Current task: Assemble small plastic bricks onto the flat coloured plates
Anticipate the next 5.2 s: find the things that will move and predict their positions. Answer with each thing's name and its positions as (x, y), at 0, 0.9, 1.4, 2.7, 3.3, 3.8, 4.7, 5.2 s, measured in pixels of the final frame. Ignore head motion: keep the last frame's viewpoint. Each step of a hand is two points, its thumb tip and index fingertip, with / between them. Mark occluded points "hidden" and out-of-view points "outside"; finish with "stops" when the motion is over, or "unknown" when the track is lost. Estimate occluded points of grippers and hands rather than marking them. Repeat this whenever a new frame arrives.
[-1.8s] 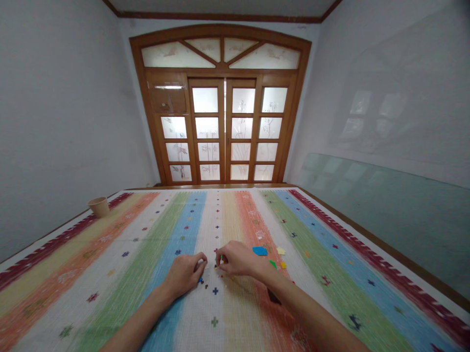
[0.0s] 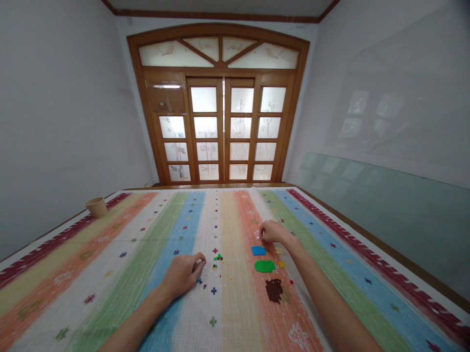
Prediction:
right hand: (265, 240)/(261, 240) (264, 239)/(260, 238) (254, 234)/(250, 235) (229, 287)/(223, 283) (230, 288)/(223, 287) (228, 283)/(223, 283) (224, 255)/(226, 254) (226, 256)/(227, 254)

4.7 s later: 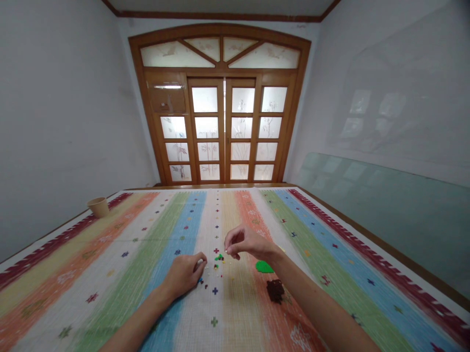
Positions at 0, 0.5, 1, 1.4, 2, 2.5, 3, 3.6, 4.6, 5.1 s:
tiny white brick: (226, 251) (227, 251) (218, 257) (214, 258) (230, 242) (237, 232) (252, 218) (260, 230) (263, 239) (264, 240)
right hand: (225, 255)/(227, 254) (227, 256)/(228, 254) (215, 259)/(218, 260) (215, 259)/(216, 262) (229, 242)/(231, 243) (240, 234)/(240, 235) (252, 219)/(252, 220) (262, 230)/(262, 234) (269, 240)/(265, 242) (268, 242)/(265, 242)

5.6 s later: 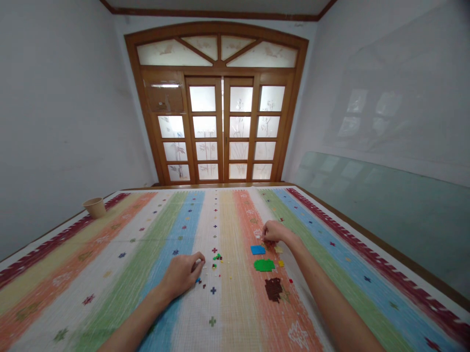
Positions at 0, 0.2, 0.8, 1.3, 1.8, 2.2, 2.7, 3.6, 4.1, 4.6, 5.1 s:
left hand: (202, 262)/(203, 265) (202, 263)/(203, 266) (202, 263)/(203, 266) (202, 262)/(203, 266) (202, 262)/(203, 266) (202, 262)/(203, 265) (203, 262)/(203, 266) (203, 263)/(204, 265) (202, 262)/(204, 265) (198, 257)/(198, 258) (197, 256)/(198, 257)
right hand: (267, 241)/(265, 243) (266, 241)/(263, 243) (266, 241)/(262, 242) (266, 240)/(262, 242) (264, 240)/(262, 242) (265, 241)/(262, 242) (264, 239)/(263, 243) (240, 240)/(237, 243) (224, 256)/(219, 255) (213, 274)/(205, 267) (213, 278)/(203, 270)

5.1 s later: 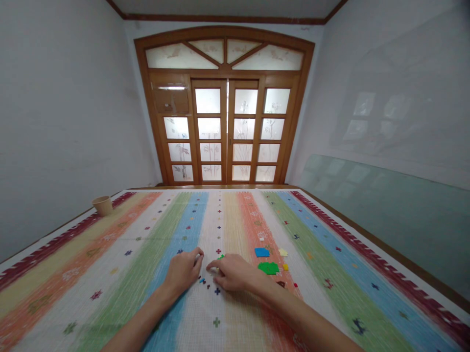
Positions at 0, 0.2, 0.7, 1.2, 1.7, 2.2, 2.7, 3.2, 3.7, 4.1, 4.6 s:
tiny white brick: hidden hidden hidden hidden hidden (218, 254) (221, 239) (228, 225) (230, 223) (234, 223) (253, 216)
right hand: (217, 279)/(207, 271) (217, 279)/(208, 271) (219, 275)/(212, 273) (219, 275)/(215, 274) (219, 275)/(215, 275) (222, 256)/(219, 256) (223, 242)/(223, 243) (231, 229)/(233, 231) (233, 225)/(238, 230) (237, 226)/(236, 229) (253, 217)/(254, 220)

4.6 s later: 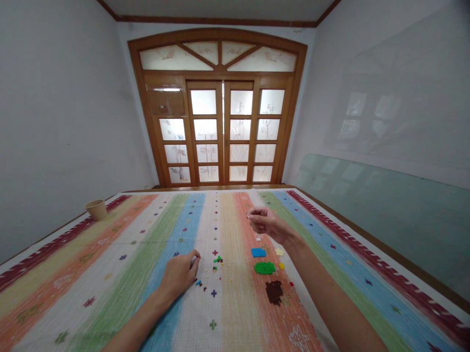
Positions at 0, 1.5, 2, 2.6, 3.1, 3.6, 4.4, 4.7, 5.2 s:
tiny white brick: (248, 216) (262, 239) (261, 240) (261, 240) hidden hidden hidden hidden hidden
right hand: (248, 217)/(249, 220) (267, 240)/(263, 242) (267, 240)/(262, 242) (265, 241)/(262, 242) (265, 238)/(261, 239) (242, 231)/(240, 231) (220, 263)/(213, 256) (222, 263)/(216, 260) (222, 263)/(217, 260)

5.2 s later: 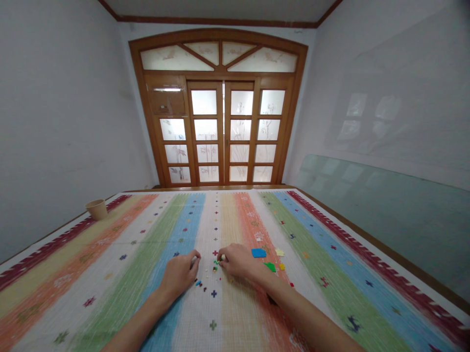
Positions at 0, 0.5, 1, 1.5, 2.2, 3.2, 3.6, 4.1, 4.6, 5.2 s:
tiny cream-white brick: hidden hidden (217, 256) (215, 249) (217, 245) (229, 238) (241, 237) (255, 235) (271, 241) hidden
right hand: (222, 263)/(217, 261) (221, 263)/(217, 262) (218, 258)/(216, 256) (214, 251)/(214, 254) (217, 249)/(221, 253) (230, 240)/(232, 241) (242, 239)/(243, 240) (255, 238)/(258, 239) (273, 242)/(274, 243) (285, 248)/(286, 248)

